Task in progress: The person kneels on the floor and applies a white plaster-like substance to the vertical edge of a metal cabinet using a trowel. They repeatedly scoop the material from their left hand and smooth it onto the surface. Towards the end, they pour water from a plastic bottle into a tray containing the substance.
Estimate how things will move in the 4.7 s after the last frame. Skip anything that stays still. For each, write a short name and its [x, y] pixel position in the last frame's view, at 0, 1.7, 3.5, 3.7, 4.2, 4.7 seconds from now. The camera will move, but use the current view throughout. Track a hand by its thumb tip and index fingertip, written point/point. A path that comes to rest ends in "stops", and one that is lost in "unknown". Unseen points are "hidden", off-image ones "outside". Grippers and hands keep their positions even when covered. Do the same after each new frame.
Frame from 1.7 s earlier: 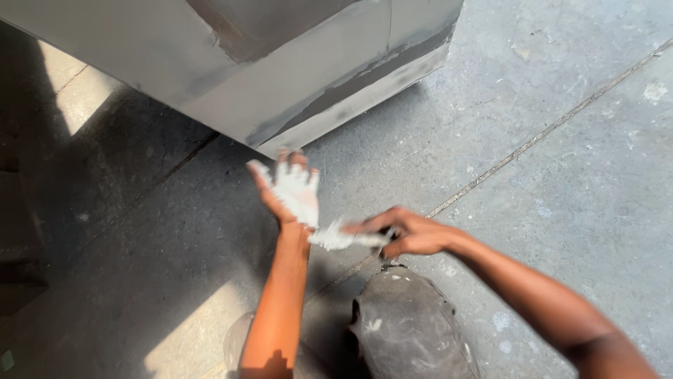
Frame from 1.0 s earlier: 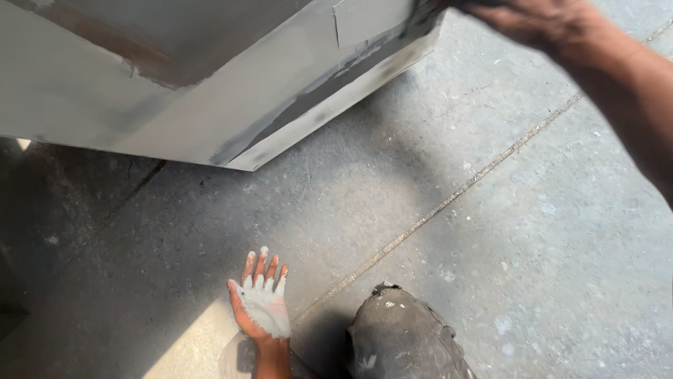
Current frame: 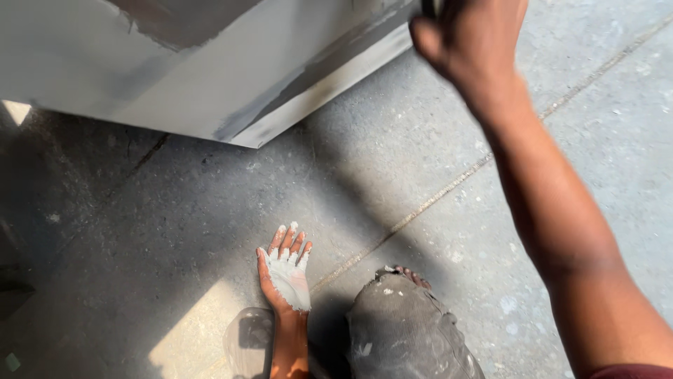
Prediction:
plaster-coated putty knife: hidden [412, 110] hidden hidden [421, 75] [357, 246]
left hand: [256, 250]/[281, 227] [229, 231]/[269, 185] [256, 219]/[282, 204] [252, 223]/[278, 208] [256, 208]/[282, 188] [297, 165]/[323, 156]

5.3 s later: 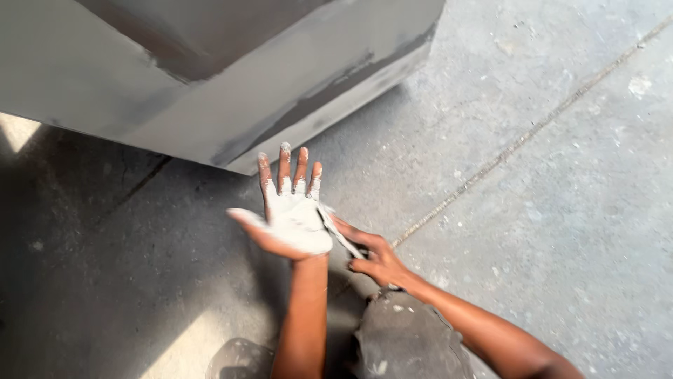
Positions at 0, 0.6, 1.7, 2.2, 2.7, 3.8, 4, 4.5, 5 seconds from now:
plaster-coated putty knife: [343, 239] hidden hidden [416, 60] [420, 64] [298, 241] [306, 242] [317, 270] [415, 114]
left hand: [225, 214]/[261, 152] [217, 250]/[266, 215] [233, 239]/[263, 218] [225, 251]/[257, 226] [222, 257]/[256, 233] [230, 265]/[221, 224] [229, 262]/[219, 215] [258, 240]/[298, 222] [205, 260]/[242, 236]

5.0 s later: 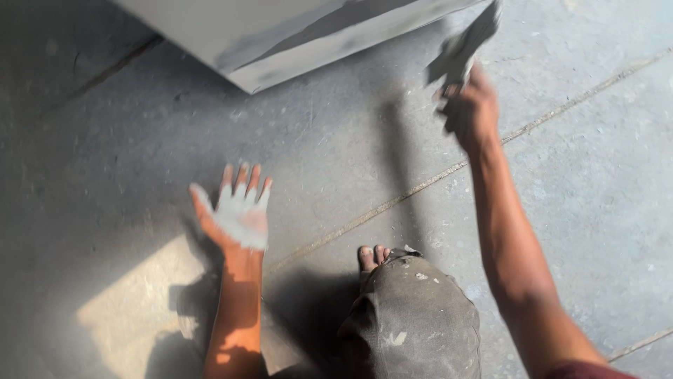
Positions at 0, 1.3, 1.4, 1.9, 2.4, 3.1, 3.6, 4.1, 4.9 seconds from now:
plaster-coated putty knife: [460, 63] [167, 138] [146, 179] [281, 218] [295, 236] [267, 84] [401, 42] [374, 102] [327, 211]
left hand: [192, 188]/[232, 167] [62, 294]/[96, 250] [63, 267]/[76, 225] [100, 208]/[130, 124] [202, 159]/[241, 145] [136, 253]/[170, 223] [162, 234]/[193, 208] [200, 199]/[224, 188] [197, 168]/[245, 108]
right hand: [453, 95]/[455, 57] [182, 171]/[184, 125] [186, 210]/[160, 170] [296, 230]/[269, 192] [334, 250]/[296, 228] [304, 99]/[268, 94] [433, 46]/[410, 36] unknown

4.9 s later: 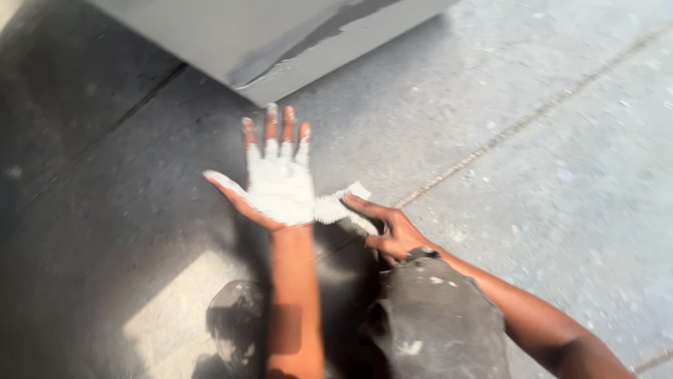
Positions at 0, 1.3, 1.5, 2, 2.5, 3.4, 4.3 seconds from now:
plaster-coated putty knife: [347, 211] [478, 34] [464, 34] [292, 96] [199, 226] [528, 27] [333, 216]
left hand: [224, 174]/[263, 119] [227, 189]/[260, 180] [214, 204]/[251, 188] [152, 304]/[189, 268] [137, 245]/[128, 211] [251, 175]/[289, 151] [284, 150]/[302, 141]
right hand: [379, 243]/[349, 200] [465, 44]/[483, 14] [463, 19]/outside [273, 116]/[316, 80] [237, 239]/[200, 207] [537, 14]/[518, 9] [374, 235]/[336, 217]

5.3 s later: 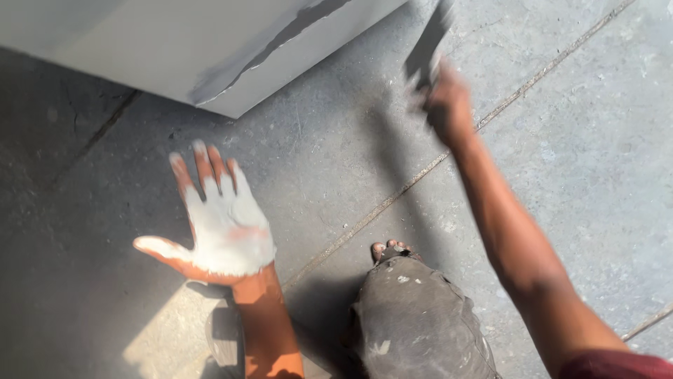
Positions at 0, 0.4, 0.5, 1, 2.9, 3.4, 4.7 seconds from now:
plaster-coated putty knife: [427, 58] [417, 32] [414, 26] [219, 145] [483, 16] hidden [302, 224]
left hand: [139, 250]/[179, 161] [126, 298]/[169, 236] [114, 305]/[160, 241] outside/[127, 308] [175, 244]/[217, 195] [153, 292]/[195, 239] [171, 237]/[202, 196]
right hand: [423, 97]/[421, 55] [440, 14]/[435, 6] [411, 41]/[410, 17] [222, 175]/[218, 138] [485, 1]/outside [443, 6]/[443, 4] [337, 238]/[301, 222]

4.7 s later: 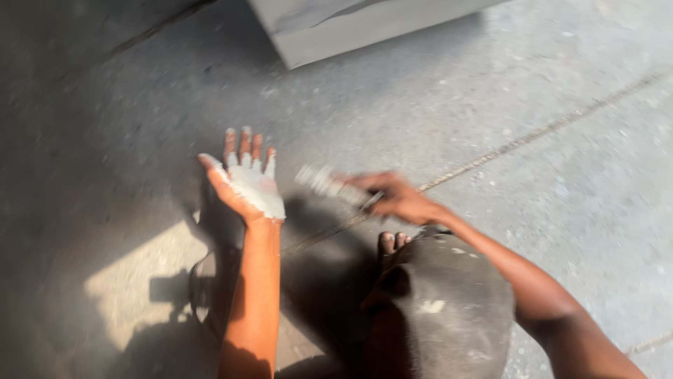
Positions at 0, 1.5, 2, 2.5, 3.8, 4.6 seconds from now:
plaster-coated putty knife: [339, 187] hidden [558, 57] [365, 181] [339, 57] [349, 53]
left hand: [204, 161]/[237, 133] [243, 197]/[269, 189] [314, 147]/[318, 135] [333, 165]/[319, 82] [190, 223]/[215, 196] [185, 234]/[209, 205]

